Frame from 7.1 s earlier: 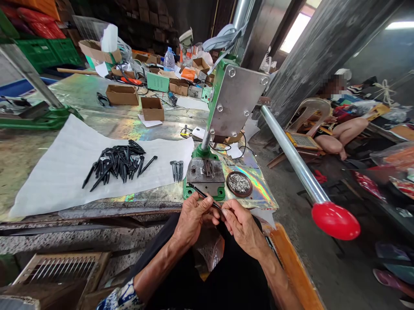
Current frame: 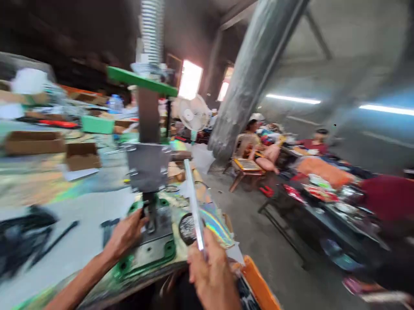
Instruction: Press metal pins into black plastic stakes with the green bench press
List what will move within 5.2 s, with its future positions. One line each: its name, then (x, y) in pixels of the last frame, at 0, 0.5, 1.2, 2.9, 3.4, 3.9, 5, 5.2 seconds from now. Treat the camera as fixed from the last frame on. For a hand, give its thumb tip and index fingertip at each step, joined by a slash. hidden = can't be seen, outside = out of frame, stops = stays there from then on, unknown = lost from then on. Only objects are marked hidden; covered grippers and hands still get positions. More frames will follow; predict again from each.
steel press lever with red knob: (195, 211) (206, 213) (206, 215) (231, 203) stops
black plastic stake: (55, 241) (55, 241) (55, 241) (53, 247) (52, 249) (51, 251) (108, 255) (111, 265)
right hand: (192, 245)/(189, 244) (182, 251)/(191, 240) (182, 254)/(192, 243) unknown

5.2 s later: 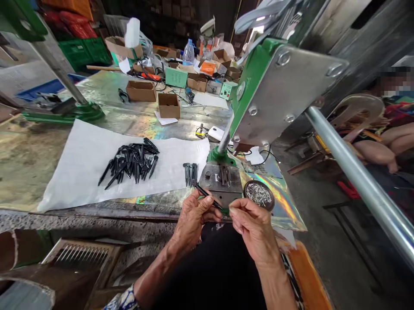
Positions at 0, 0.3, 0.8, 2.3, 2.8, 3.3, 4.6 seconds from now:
steel press lever with red knob: (365, 185) (365, 185) (365, 185) hidden hidden (340, 199) (318, 171)
black plastic stake: (210, 198) (211, 204) (212, 208) (217, 164) (219, 163) (225, 165) (236, 164)
left hand: (218, 196)/(211, 197) (219, 202)/(212, 204) (221, 207)/(215, 208) (221, 168)/(221, 171) (221, 169)/(223, 171) (223, 171)/(226, 172) (229, 171)/(231, 170)
right hand: (232, 208)/(232, 208) (230, 217)/(227, 213) (231, 222)/(229, 208) unknown

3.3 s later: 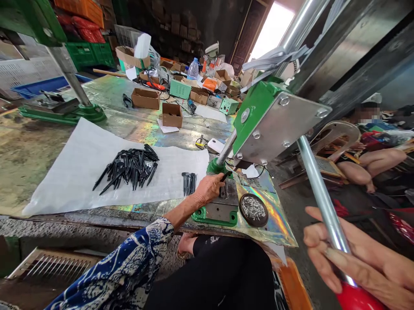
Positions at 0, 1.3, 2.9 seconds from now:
steel press lever with red knob: (328, 217) (309, 190) (296, 201)
black plastic stake: (224, 177) (234, 177) (228, 178)
right hand: (321, 241)/(310, 213) (270, 208)/(277, 209) (278, 224)/(280, 217)

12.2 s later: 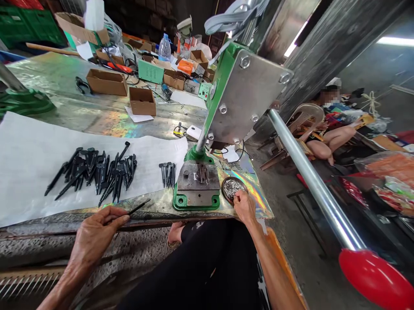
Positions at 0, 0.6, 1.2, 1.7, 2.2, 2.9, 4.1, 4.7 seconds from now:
black plastic stake: (135, 210) (158, 217) (181, 214) (194, 211) (194, 216) (187, 208) (196, 160) (199, 161)
left hand: (130, 215)/(126, 213) (168, 222)/(164, 217) (193, 217)/(189, 216) (205, 212)/(199, 212) (202, 216)/(196, 214) (199, 215)/(197, 212) (199, 168)/(199, 169) (200, 169)/(202, 170)
right hand: (236, 197)/(234, 196) (236, 192)/(236, 196) (239, 192)/(240, 194) (218, 221)/(215, 216) (215, 226)/(212, 219) (208, 219)/(206, 210) (336, 193)/(317, 176) (332, 196)/(317, 174)

